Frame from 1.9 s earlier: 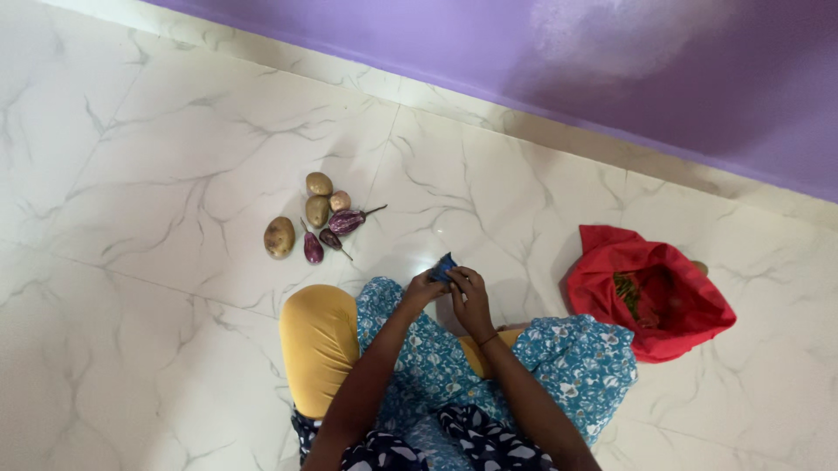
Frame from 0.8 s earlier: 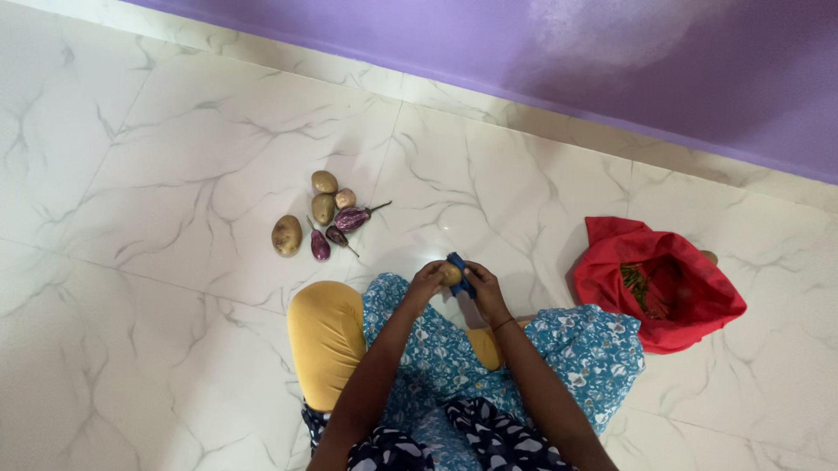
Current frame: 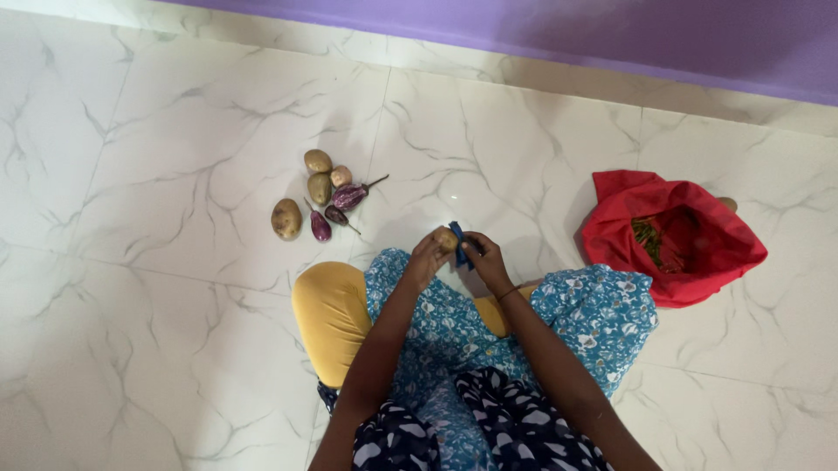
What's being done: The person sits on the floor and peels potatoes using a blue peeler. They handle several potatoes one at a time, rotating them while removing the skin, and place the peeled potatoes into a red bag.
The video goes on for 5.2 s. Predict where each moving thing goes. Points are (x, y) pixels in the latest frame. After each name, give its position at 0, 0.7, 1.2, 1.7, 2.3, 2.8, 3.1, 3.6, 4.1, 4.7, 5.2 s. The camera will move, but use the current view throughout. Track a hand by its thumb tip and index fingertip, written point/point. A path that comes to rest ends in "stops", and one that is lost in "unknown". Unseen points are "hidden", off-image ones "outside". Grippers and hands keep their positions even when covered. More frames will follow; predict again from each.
blue cloth: (461, 245) (458, 237) (455, 253) (452, 239) (453, 230) (548, 270) (609, 305) (587, 300) (466, 265) (455, 272) (472, 269)
small round potato: (445, 241) (449, 247) (449, 240) (441, 241) (445, 243) (307, 185) (283, 170) (297, 197) stops
left hand: (440, 237)/(445, 227) (449, 245)/(450, 234) (442, 235)/(446, 227) (438, 233)/(441, 231) (435, 235)/(443, 233) (328, 189)/(306, 175) (299, 171)/(278, 165) (299, 149)/(284, 142) (483, 151)/(489, 139) (672, 279)/(687, 273) (683, 288)/(684, 284)
right hand: (462, 243)/(461, 234) (462, 239)/(460, 230) (460, 237)/(455, 232) (455, 240)/(454, 231) (457, 236)/(455, 229) (567, 267)/(564, 251) (600, 316)/(615, 320) (603, 299)/(598, 290) (477, 266)/(476, 263) (466, 276)/(463, 271) (480, 276)/(479, 270)

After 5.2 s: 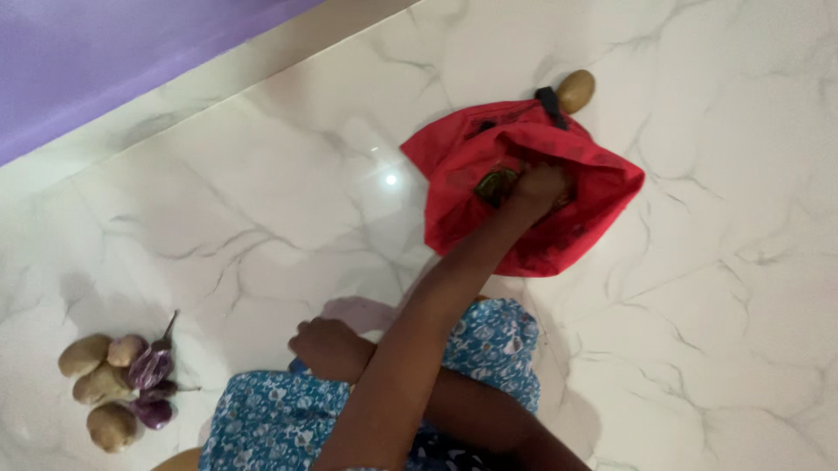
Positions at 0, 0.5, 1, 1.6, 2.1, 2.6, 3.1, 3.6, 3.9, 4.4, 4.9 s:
blue cloth: (297, 365) (328, 340) (260, 395) (271, 383) (276, 378) (273, 385) (284, 367) (276, 380) (250, 399) (253, 400) (279, 378)
small pale pink onion: hidden (223, 317) (256, 387) (269, 383) (282, 376) (282, 367) (279, 371) (294, 361) (293, 363) (290, 368) (287, 373)
left hand: (572, 177)/(572, 169) (240, 331)/(237, 304) (262, 402)/(248, 364) (285, 395)/(253, 357) (292, 389)/(269, 354) (283, 384)/(275, 348) (272, 387)/(275, 349) (277, 371)/(291, 342) (279, 383)/(284, 347) (271, 378)/(286, 346) (270, 385)/(279, 351)
right hand: (312, 363)/(309, 355) (336, 337)/(336, 331) (261, 399)/(254, 384) (275, 390)/(268, 378) (278, 379)/(274, 366) (273, 390)/(269, 371) (286, 369)/(280, 356) (274, 384)/(270, 368) (262, 409)/(253, 394) (263, 409)/(256, 395) (280, 382)/(277, 365)

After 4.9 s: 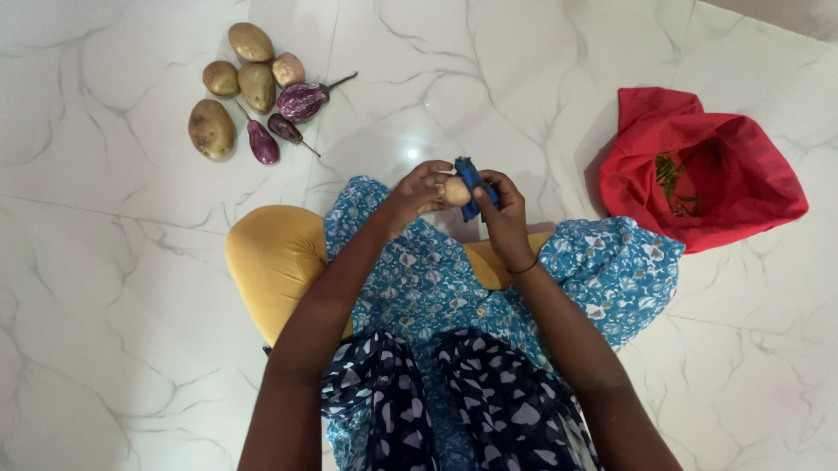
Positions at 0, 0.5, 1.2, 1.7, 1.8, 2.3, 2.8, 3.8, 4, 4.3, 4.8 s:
left hand: (444, 189)/(453, 171) (453, 205)/(459, 179) (451, 200)/(457, 178) (453, 201)/(453, 167) (452, 196)/(452, 165) (451, 203)/(459, 187) (448, 189)/(458, 174) (454, 199)/(455, 168) (456, 203)/(456, 171) (454, 199)/(455, 169) (450, 193)/(456, 173)

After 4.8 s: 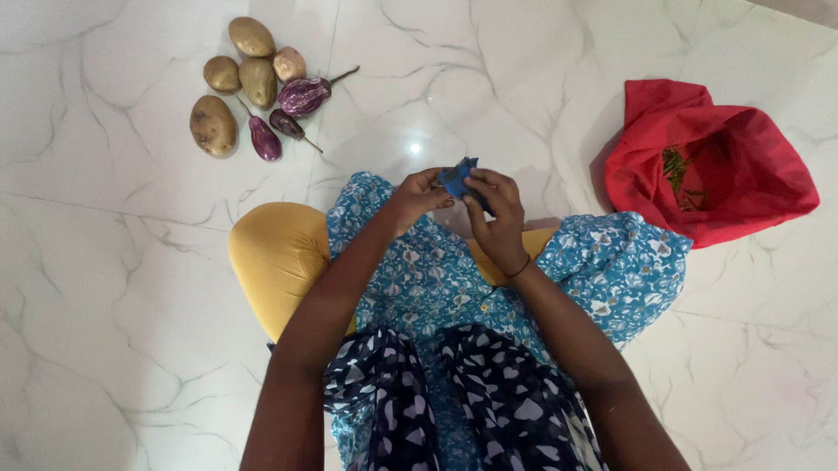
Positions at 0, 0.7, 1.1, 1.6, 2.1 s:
blue cloth: (462, 181) (467, 191) (601, 195) (584, 196) (579, 200)
small pale pink onion: (450, 181) (435, 168) (248, 178) (246, 154) (246, 154)
left hand: (452, 192)/(458, 172) (431, 187)/(426, 152) (254, 183)/(230, 172) (237, 168)/(210, 148) (233, 155)/(223, 127)
right hand: (470, 194)/(473, 177) (484, 189)/(477, 178) (618, 198)/(613, 183) (604, 202)/(602, 188) (591, 200)/(587, 184)

